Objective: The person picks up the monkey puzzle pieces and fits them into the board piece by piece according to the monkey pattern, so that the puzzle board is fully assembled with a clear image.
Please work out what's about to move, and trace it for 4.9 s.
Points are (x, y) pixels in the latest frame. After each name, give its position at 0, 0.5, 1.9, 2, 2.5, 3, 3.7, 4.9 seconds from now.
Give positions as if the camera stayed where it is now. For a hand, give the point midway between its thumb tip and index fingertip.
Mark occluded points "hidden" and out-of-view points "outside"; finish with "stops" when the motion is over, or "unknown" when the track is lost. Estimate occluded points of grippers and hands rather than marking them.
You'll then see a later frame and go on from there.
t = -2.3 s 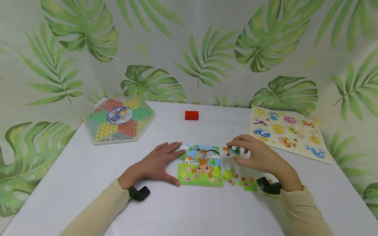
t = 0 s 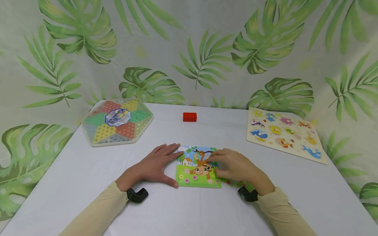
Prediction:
right hand: (214, 165) (211, 167) (210, 168) (210, 168) (211, 167) (210, 167) (210, 167) (224, 171)

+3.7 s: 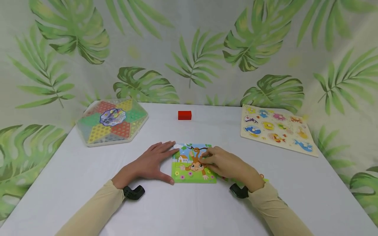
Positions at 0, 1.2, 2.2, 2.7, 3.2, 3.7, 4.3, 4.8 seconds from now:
right hand: (205, 164) (218, 167) (223, 167) (223, 167) (222, 164) (223, 164) (219, 167) (218, 168)

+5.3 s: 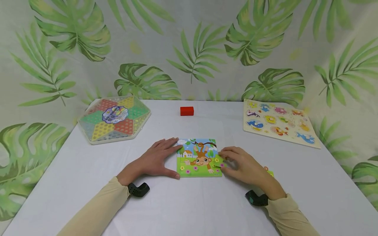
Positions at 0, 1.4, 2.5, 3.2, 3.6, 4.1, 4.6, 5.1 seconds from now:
green corner puzzle piece with yellow and pink flowers: (220, 161) (204, 168) (193, 167) (187, 167) stops
right hand: (222, 162) (206, 170) (197, 169) (190, 170) stops

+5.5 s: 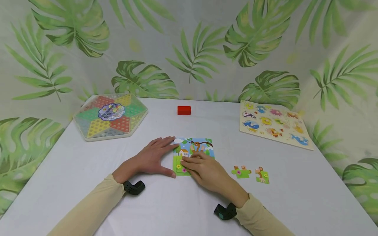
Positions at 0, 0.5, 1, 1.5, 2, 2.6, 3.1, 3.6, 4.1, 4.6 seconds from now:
right hand: (186, 166) (187, 165) (191, 168) (205, 170) (214, 168) (216, 166) (216, 166) (217, 164) (222, 165) (230, 169)

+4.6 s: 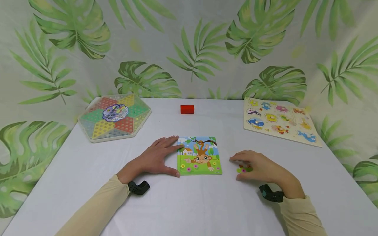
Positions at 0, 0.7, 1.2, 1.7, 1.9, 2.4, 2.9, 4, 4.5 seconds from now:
right hand: (235, 168) (242, 169) (243, 169) (243, 169) stops

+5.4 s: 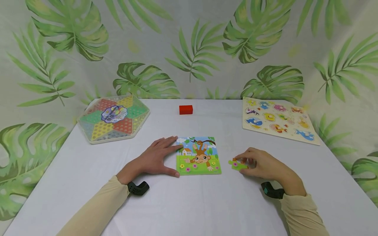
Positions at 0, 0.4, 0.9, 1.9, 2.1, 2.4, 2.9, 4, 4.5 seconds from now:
green edge puzzle piece with pink flower and monkey chin: (239, 165) (238, 165) (237, 164) (235, 163) (234, 164) (231, 162) (229, 160) (214, 157) (208, 161)
right hand: (240, 165) (240, 165) (239, 165) (238, 164) (236, 164) (234, 163) (231, 161) (216, 157) (211, 163)

